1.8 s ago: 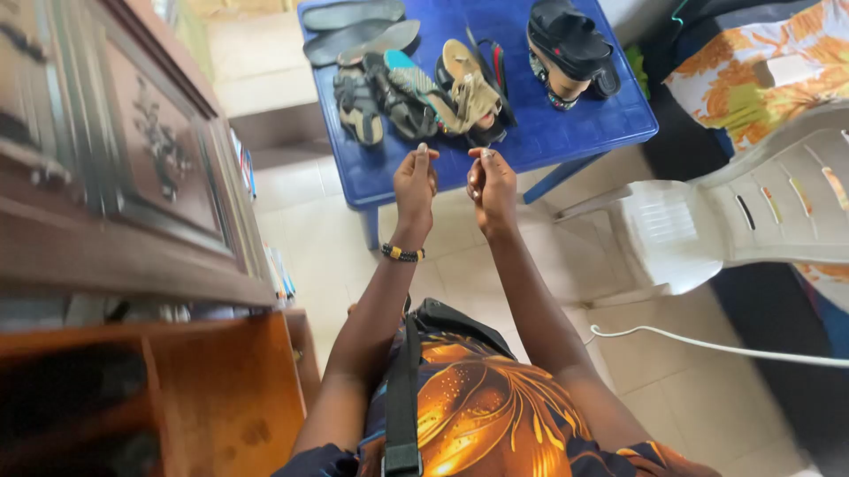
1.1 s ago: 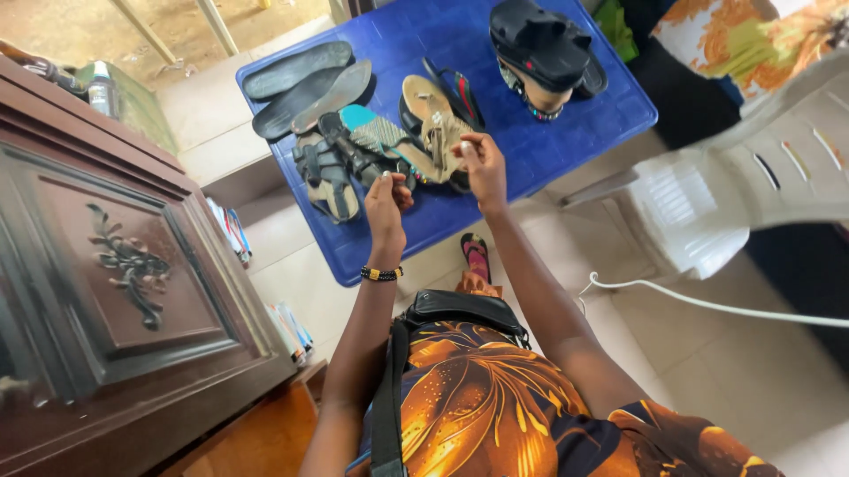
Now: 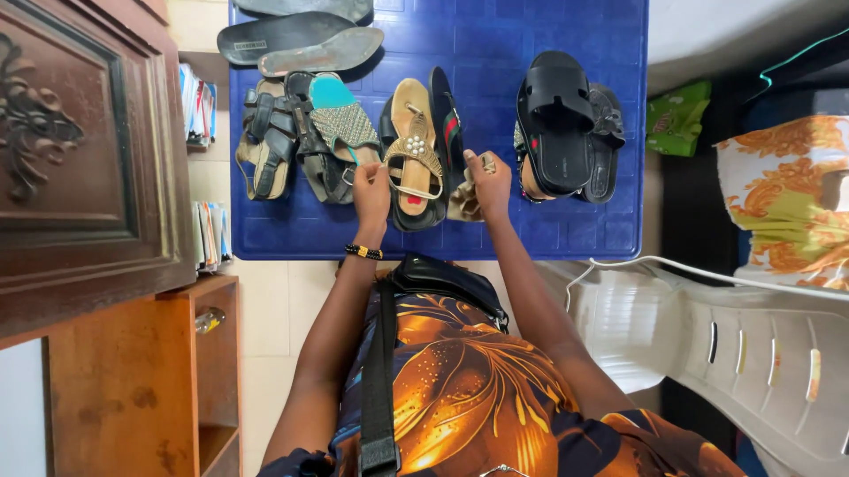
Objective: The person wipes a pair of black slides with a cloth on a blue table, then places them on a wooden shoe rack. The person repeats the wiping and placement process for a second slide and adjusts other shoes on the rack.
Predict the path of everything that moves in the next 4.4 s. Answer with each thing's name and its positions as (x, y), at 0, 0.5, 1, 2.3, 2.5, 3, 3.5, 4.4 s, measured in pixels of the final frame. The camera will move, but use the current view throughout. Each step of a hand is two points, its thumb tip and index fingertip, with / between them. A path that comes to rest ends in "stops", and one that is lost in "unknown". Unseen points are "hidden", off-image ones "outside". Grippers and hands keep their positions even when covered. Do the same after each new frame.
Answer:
beige cloth: (464, 203) (452, 235) (451, 235) (525, 236) (466, 227) (478, 225) (510, 234) (579, 231)
black H-strap slide: (394, 152) (394, 152) (394, 152) (416, 143) (405, 141) (460, 140) (478, 143) (478, 143)
gold beaded thong sandal: (414, 146) (413, 143) (423, 139) (476, 147) (501, 185) stops
left hand: (382, 168)/(381, 167) (414, 180)/(391, 173) (418, 174)/(410, 163) (442, 202)/(405, 168) (432, 178)/(401, 160) (441, 179)/(449, 164) (466, 180)/(473, 179) (537, 155)/(543, 151)
right hand: (468, 157)/(472, 172) (421, 197)/(430, 179) (419, 194)/(440, 170) (473, 201)/(493, 175) (455, 183)/(459, 173) (479, 177)/(472, 173) (505, 185)/(509, 188) (583, 173)/(589, 174)

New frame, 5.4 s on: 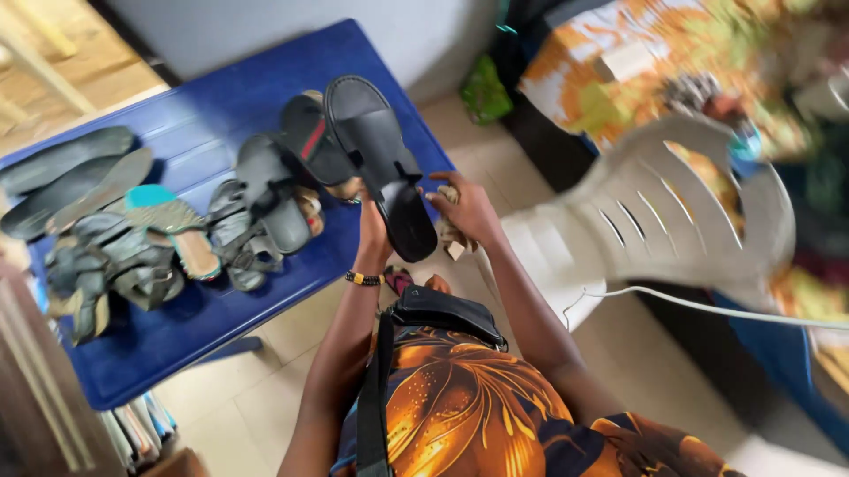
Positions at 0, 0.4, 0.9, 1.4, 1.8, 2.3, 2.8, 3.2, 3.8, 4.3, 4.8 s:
beige cloth: (452, 231) (562, 361) outside outside outside outside (392, 408) (325, 316) (275, 175) (241, 186) (216, 189)
black H-strap slide: (379, 166) (518, 285) (711, 439) outside outside (577, 415) (338, 285) (253, 283) (195, 181) (156, 165) (127, 138)
left hand: (357, 183)/(399, 173) (495, 293)/(536, 304) (684, 446)/outside outside outside (558, 457)/outside (327, 352)/(366, 322) (220, 330)/(264, 295) (166, 210)/(218, 179) (138, 188)/(168, 162) (103, 171)/(139, 143)
right hand: (432, 200)/(437, 181) (571, 330)/(597, 304) outside outside outside outside (400, 439)/(389, 412) (329, 312)/(327, 293) (285, 170)/(263, 151) (259, 182)/(234, 167) (234, 183)/(202, 170)

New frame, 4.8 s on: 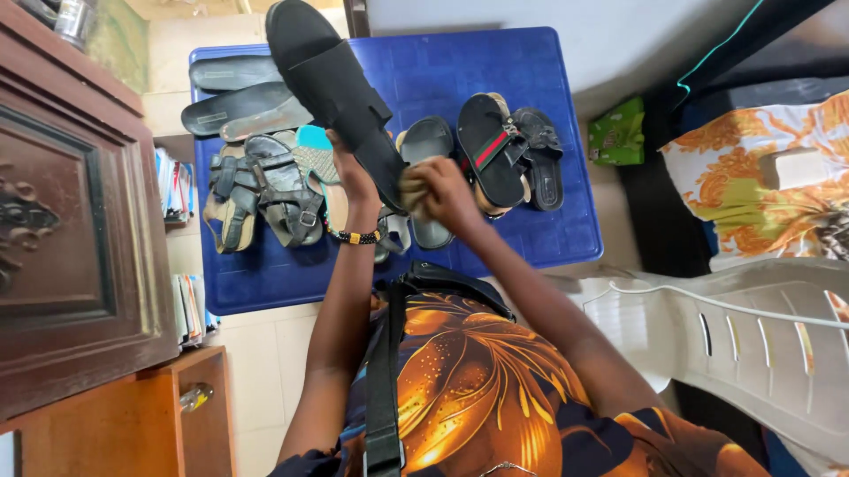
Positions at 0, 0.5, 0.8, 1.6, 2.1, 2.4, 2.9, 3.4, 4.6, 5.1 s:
beige cloth: (414, 191) (412, 177) (418, 175) (425, 180) (410, 197) (431, 183) (410, 150) (460, 124) (394, 135) (415, 97)
black H-strap slide: (338, 99) (353, 90) (366, 95) (367, 99) (365, 101) (370, 112) (406, 145) (402, 170) (379, 164) (373, 174)
left hand: (327, 137)/(359, 117) (340, 132)/(374, 116) (347, 130)/(381, 115) (353, 138)/(379, 119) (344, 132)/(377, 121) (348, 144)/(383, 133) (366, 158)/(408, 146) (349, 155)/(378, 140) (346, 148)/(352, 130) (320, 160)/(332, 149)
right hand: (430, 190)/(412, 170) (423, 196)/(409, 177) (418, 210)/(409, 181) (432, 196)/(421, 185) (421, 209)/(406, 195) (437, 181)/(426, 172) (395, 175)/(402, 149) (470, 114)/(468, 99) (406, 143)/(396, 123) (413, 86)/(416, 70)

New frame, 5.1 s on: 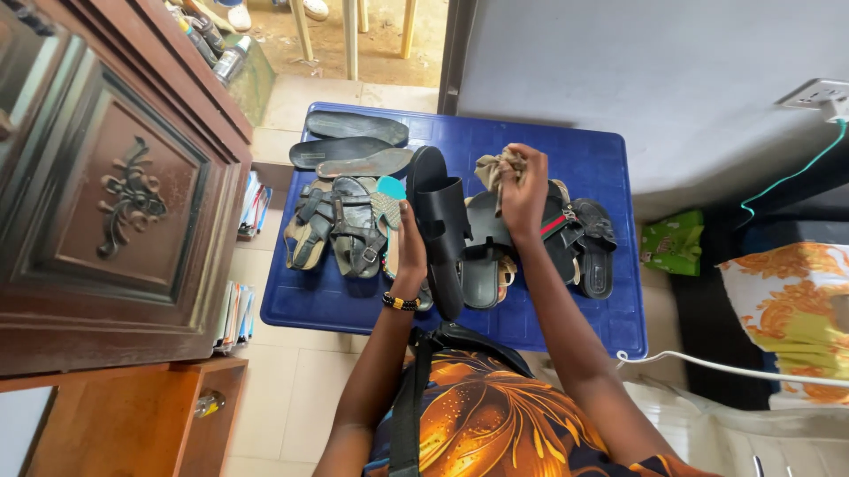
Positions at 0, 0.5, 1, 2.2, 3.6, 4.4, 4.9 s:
beige cloth: (496, 172) (495, 169) (435, 206) (479, 171) (435, 215) (468, 220) (499, 231)
black H-strap slide: (439, 228) (443, 231) (434, 232) (445, 217) (443, 217) (425, 187) (389, 193)
left hand: (400, 207)/(408, 201) (404, 213)/(413, 197) (395, 214)/(427, 202) (441, 232)/(437, 186) (406, 209)/(391, 213) (424, 212)/(398, 211) (401, 207)/(379, 203)
right hand: (497, 163)/(502, 151) (496, 162)/(504, 149) (436, 205)/(440, 191) (480, 146)/(478, 139) (436, 235)/(438, 216) (462, 232)/(474, 207) (508, 246)/(499, 220)

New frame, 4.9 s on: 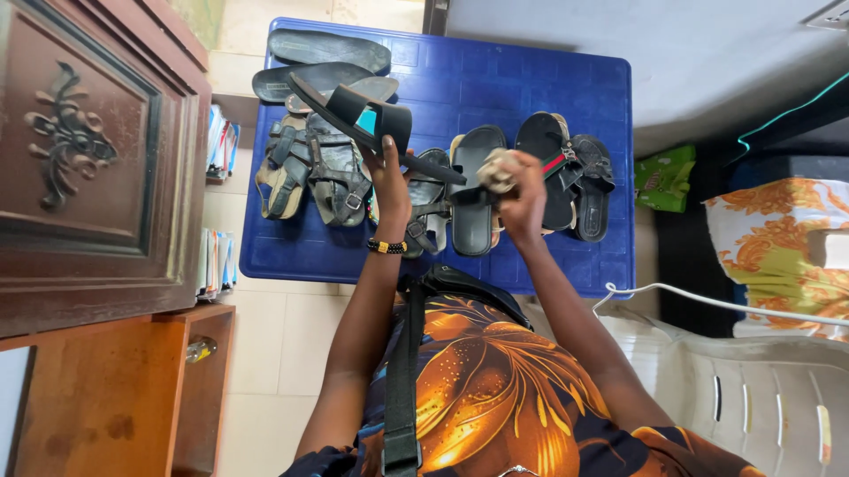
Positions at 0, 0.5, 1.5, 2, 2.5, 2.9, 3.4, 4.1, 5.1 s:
beige cloth: (499, 172) (464, 184) (424, 175) (430, 186) (403, 165) (487, 164) (432, 152) (447, 154) (462, 165)
black H-strap slide: (373, 129) (380, 136) (378, 125) (385, 143) (389, 149) (381, 150) (415, 184) (424, 173) (431, 173)
left hand: (387, 145)/(362, 140) (359, 145)/(401, 132) (359, 151)/(393, 137) (357, 152)/(392, 139) (361, 154)/(389, 141) (345, 150)/(379, 135) (398, 164)/(415, 164) (409, 164)/(418, 151) (395, 152)/(403, 151)
right hand: (508, 189)/(500, 160) (479, 190)/(464, 171) (439, 188)/(436, 163) (440, 199)/(442, 178) (417, 175)/(409, 142) (503, 168)/(501, 144) (449, 158)/(435, 146) (451, 172)/(465, 155) (486, 185)/(468, 168)

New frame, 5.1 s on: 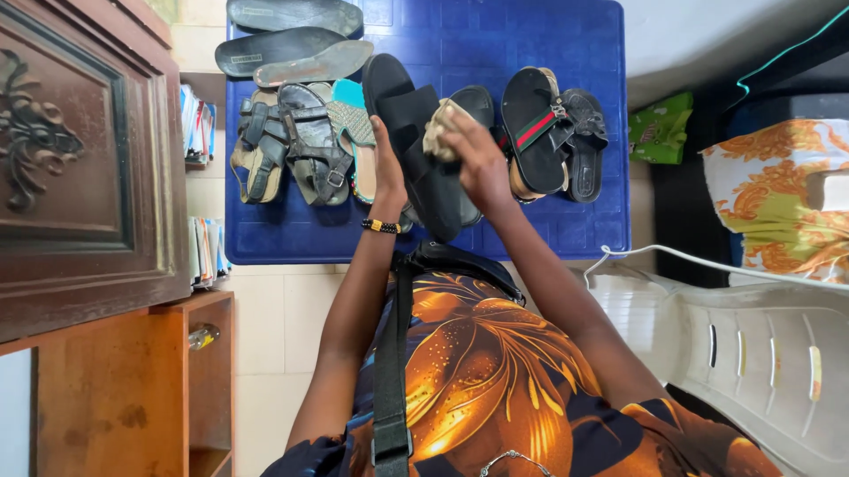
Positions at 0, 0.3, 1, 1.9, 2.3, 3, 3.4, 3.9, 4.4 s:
beige cloth: (443, 133) (435, 119) (447, 143) (418, 178) (455, 160) (468, 103) (504, 144) (480, 168) hidden
black H-strap slide: (413, 143) (407, 142) (385, 138) (366, 115) (375, 127) (425, 151) (433, 160) (432, 189) (462, 179)
left hand: (372, 123)/(382, 121) (386, 129)/(396, 120) (332, 131)/(360, 106) (326, 135)/(332, 118) (321, 135)/(343, 106) (399, 148)/(424, 146) (395, 151)/(421, 142) (399, 182)/(419, 172) (414, 168)/(441, 155)
right hand: (470, 152)/(449, 135) (447, 140)/(450, 119) (439, 150)/(435, 138) (431, 186)/(426, 170) (457, 168)/(456, 148) (480, 125)/(471, 86) (513, 151)/(515, 129) (495, 194)/(485, 157) (501, 187)/(498, 149)

